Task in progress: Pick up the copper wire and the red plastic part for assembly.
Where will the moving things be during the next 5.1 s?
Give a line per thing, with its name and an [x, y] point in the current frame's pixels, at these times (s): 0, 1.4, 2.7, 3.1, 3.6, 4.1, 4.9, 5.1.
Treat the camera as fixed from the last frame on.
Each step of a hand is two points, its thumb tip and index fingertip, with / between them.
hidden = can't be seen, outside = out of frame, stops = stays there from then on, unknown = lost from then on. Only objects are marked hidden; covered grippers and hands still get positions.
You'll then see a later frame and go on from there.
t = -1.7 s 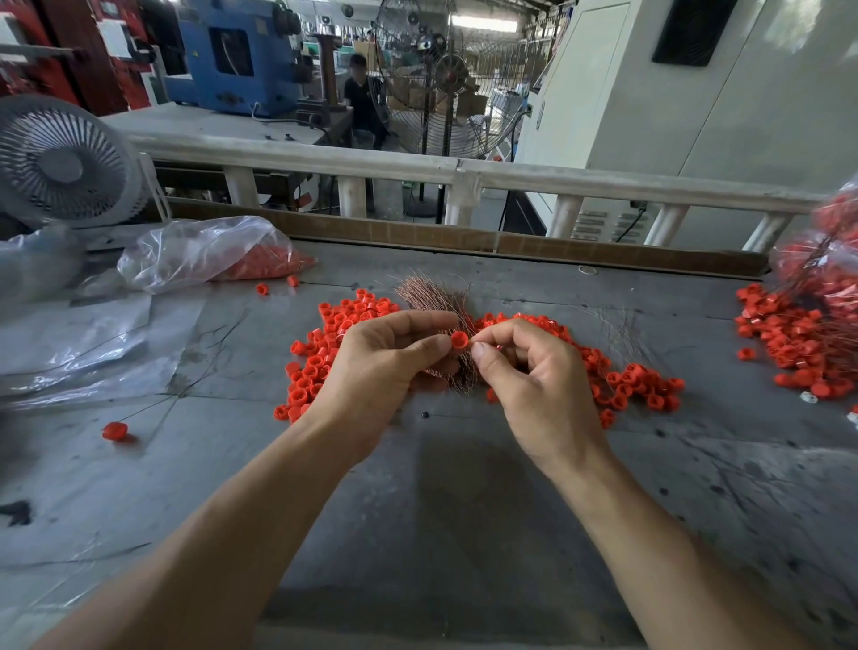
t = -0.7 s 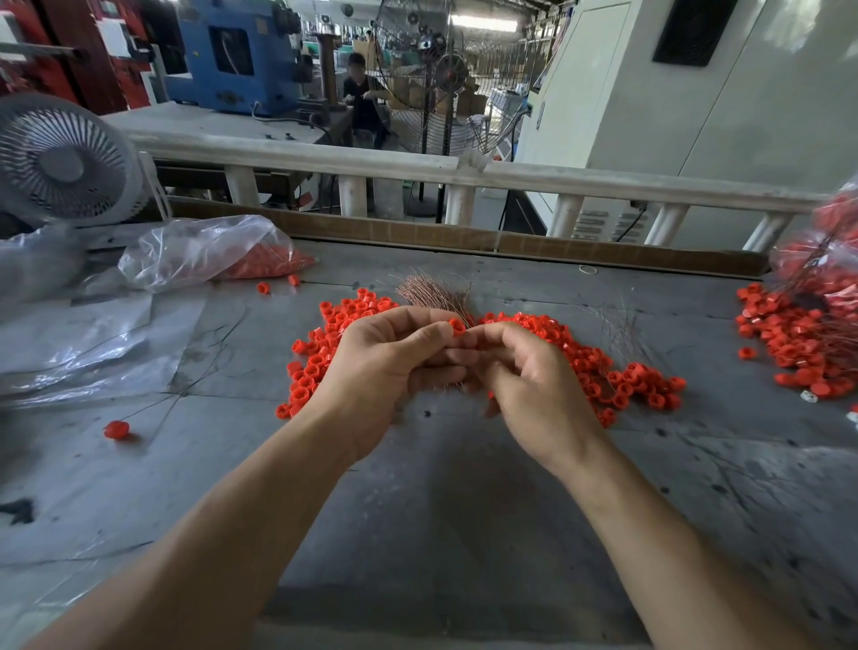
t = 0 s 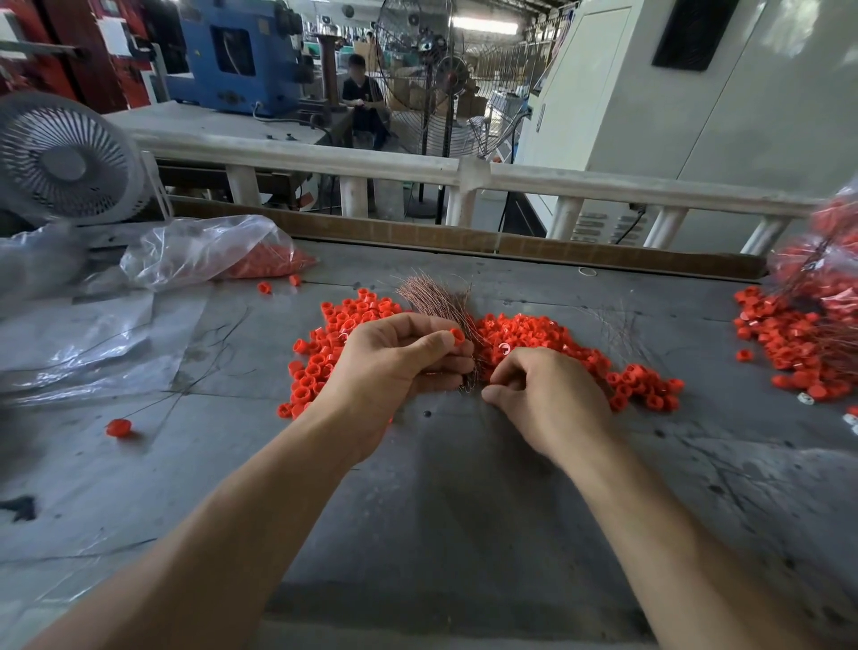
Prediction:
thin copper wire: [466, 375] [471, 383] [448, 382] [450, 384] stops
left hand: [447, 339]/[455, 337] [458, 345]/[463, 339] [454, 341]/[463, 344] [456, 337]/[473, 339] [456, 338]/[474, 340] [461, 339]/[474, 346] stops
right hand: [484, 385]/[496, 384] [475, 346]/[476, 337] [470, 348]/[467, 338] [476, 349]/[474, 335] [475, 350]/[470, 330] [474, 347]/[470, 327] [469, 347]/[472, 336] [474, 344]/[475, 333]

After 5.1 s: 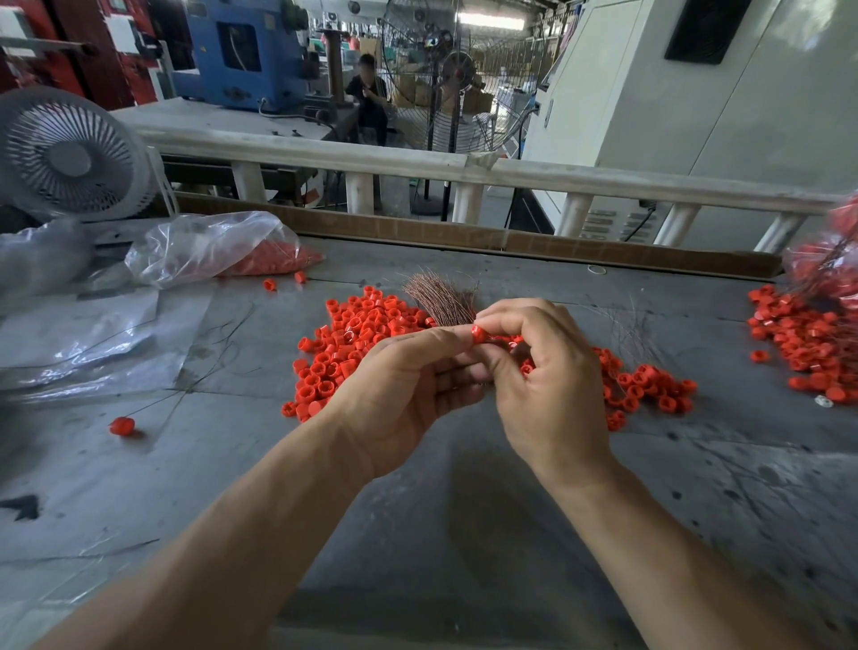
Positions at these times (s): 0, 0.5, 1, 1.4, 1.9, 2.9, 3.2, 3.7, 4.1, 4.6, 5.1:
red plastic seal cap: [477, 334] [478, 331] [484, 328] [480, 326] [475, 333] [480, 340] [472, 333] [460, 328] [462, 334] [469, 337] [470, 338]
thin copper wire: [463, 386] [462, 383] [464, 383] [463, 380] [463, 381] [470, 384] [463, 378] [447, 375] [448, 378] stops
red plastic seal insert: [481, 332] [480, 329] [487, 326] [483, 324] [479, 330] [496, 325] [499, 334] [472, 418] stops
left hand: [468, 339]/[486, 345] [467, 337]/[484, 345] [469, 332]/[487, 342] [470, 337]/[482, 338] [464, 335]/[478, 343] [476, 355]/[487, 340] [465, 347]/[477, 332] [454, 339]/[462, 333] [454, 342]/[465, 336] [456, 345]/[476, 338] [458, 345]/[482, 338]
right hand: [482, 342]/[484, 331] [477, 337]/[483, 326] [493, 327]/[495, 327] [486, 336]/[490, 325] [485, 344]/[480, 330] [509, 317]/[498, 323] [508, 329]/[501, 340] [497, 362]/[479, 385] [510, 349]/[484, 336] [508, 338]/[490, 335] [489, 346]/[482, 343]

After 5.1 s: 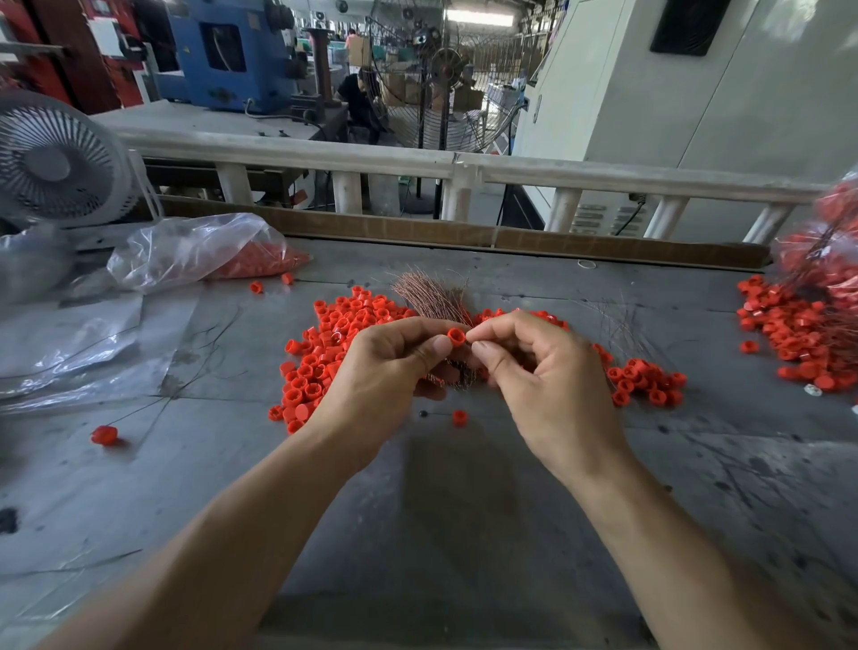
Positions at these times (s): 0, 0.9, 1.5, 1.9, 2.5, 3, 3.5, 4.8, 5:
thin copper wire: [437, 381] [461, 365] [451, 367] [451, 368] [448, 361] [456, 368] [465, 381] [456, 379] [446, 380]
red plastic seal insert: [459, 417] [459, 417] [459, 417] [459, 417] [459, 417] [471, 378] [485, 335] [467, 336] [470, 340]
left hand: [444, 344]/[468, 336] [445, 336]/[464, 327] [444, 342]/[464, 320] [446, 340]/[463, 327] [438, 331]/[452, 323] [437, 332]/[451, 324] [445, 341]/[458, 333] [451, 339]/[463, 336] [455, 341]/[466, 341]
right hand: [475, 344]/[467, 341] [474, 348]/[468, 343] [473, 338]/[469, 344] [480, 336]/[469, 341] [470, 357]/[454, 360] [456, 408]/[458, 412] [490, 338]/[487, 334] [466, 349]/[464, 328] [467, 346]/[465, 334]

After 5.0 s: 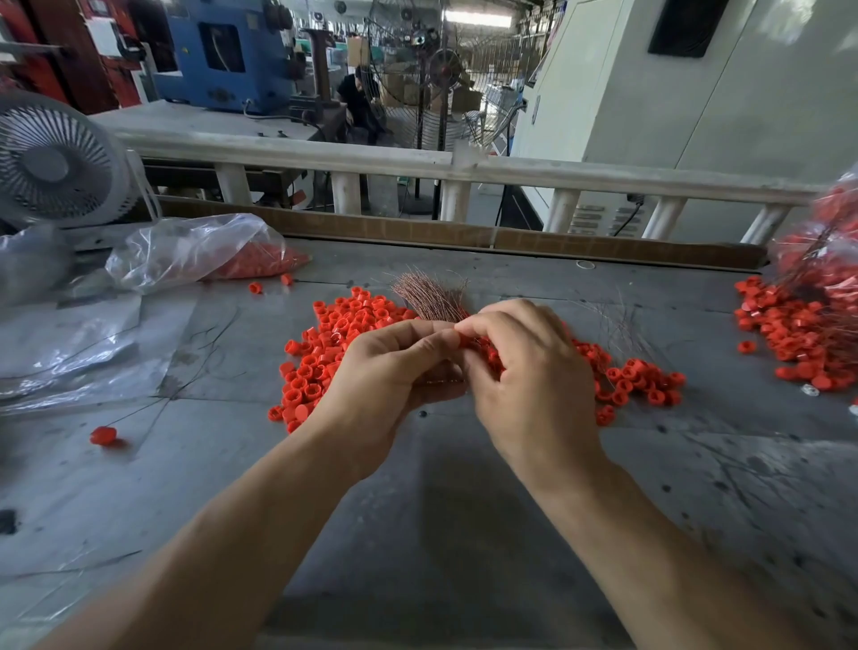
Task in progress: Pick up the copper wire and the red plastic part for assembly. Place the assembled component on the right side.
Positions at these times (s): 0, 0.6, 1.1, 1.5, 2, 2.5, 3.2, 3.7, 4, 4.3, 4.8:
thin copper wire: [445, 381] [445, 385] [435, 372] [451, 377] [429, 373] [438, 368] hidden hidden hidden hidden hidden
red plastic seal insert: [469, 340] [470, 335] [459, 330] [472, 331] [452, 338] hidden hidden hidden hidden hidden hidden
left hand: [454, 342]/[465, 342] [453, 344]/[471, 343] [445, 336]/[457, 330] [459, 354]/[460, 338] [438, 325]/[446, 345] [431, 320]/[444, 351] [384, 321]/[389, 333] [377, 336]/[377, 328] [387, 335]/[389, 327] [415, 340]/[423, 332] [452, 349]/[463, 336]
right hand: [466, 346]/[464, 334] [479, 337]/[480, 338] [461, 341]/[455, 317] [465, 337]/[463, 319] [461, 349]/[450, 332] [465, 356]/[455, 342] [648, 346]/[650, 350] [491, 361]/[489, 355] [453, 359]/[459, 347] [462, 350]/[465, 355] [467, 354]/[438, 306]

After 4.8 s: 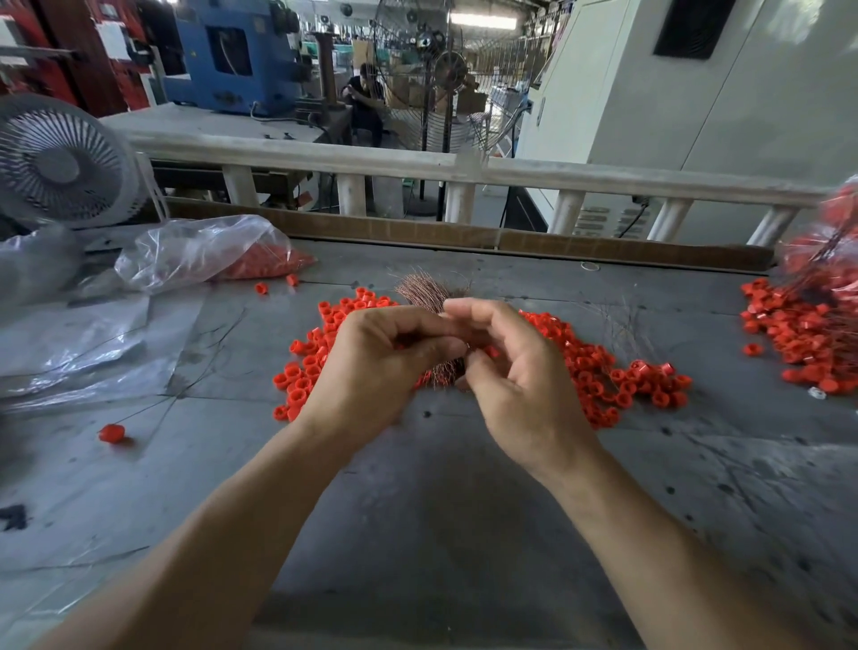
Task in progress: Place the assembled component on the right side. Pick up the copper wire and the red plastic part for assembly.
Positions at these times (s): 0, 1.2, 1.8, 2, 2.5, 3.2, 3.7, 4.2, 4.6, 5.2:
thin copper wire: [459, 351] [453, 334] [546, 370] [522, 388] [492, 384] [487, 396] [484, 377] [478, 374] [478, 371] [465, 378]
red plastic seal cap: hidden hidden hidden hidden [404, 336] [454, 331] [459, 327] [457, 329] [459, 324] [466, 328]
left hand: [457, 349]/[467, 336] [431, 311]/[424, 313] [400, 360]/[397, 345] [395, 357]/[395, 343] [407, 338]/[416, 322] [448, 337]/[461, 330] [455, 335]/[464, 314] [462, 345]/[464, 319] [459, 342]/[455, 318] [459, 336]/[470, 313]
right hand: [471, 354]/[442, 307] [462, 339]/[457, 348] [565, 291]/[561, 295] [525, 313]/[523, 321] [485, 335]/[479, 343] [474, 331]/[464, 331] [479, 329]/[469, 329] [472, 333]/[462, 331] [482, 329]/[472, 329] [486, 327]/[473, 325]

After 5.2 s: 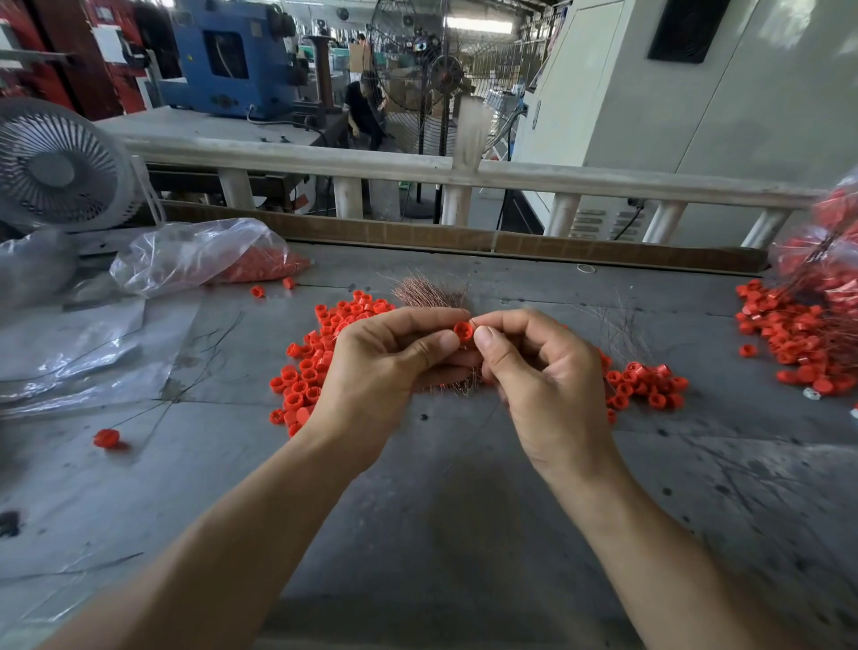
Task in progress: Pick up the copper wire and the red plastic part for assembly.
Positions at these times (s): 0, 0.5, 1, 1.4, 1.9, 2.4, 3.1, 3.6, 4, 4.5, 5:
thin copper wire: [461, 381] [457, 368] [455, 377] [452, 375] [457, 372] [457, 374] [467, 360] [468, 354] [465, 358] [461, 367] [465, 369]
left hand: [455, 339]/[466, 316] [449, 341]/[457, 319] [447, 339]/[457, 318] [447, 337]/[461, 324] [451, 341]/[468, 324] [448, 346]/[468, 326] [443, 332]/[456, 317] [441, 331]/[455, 318] [443, 332]/[455, 321] [440, 340]/[447, 331] [444, 342]/[450, 332]
right hand: [482, 329]/[469, 328] [473, 338]/[466, 343] [473, 340]/[467, 348] [479, 338]/[473, 348] [479, 339]/[473, 350] [475, 340]/[469, 353] [486, 340]/[468, 328] [489, 344]/[470, 330] [474, 349]/[458, 340] [556, 352]/[554, 360] [523, 380]/[536, 384]

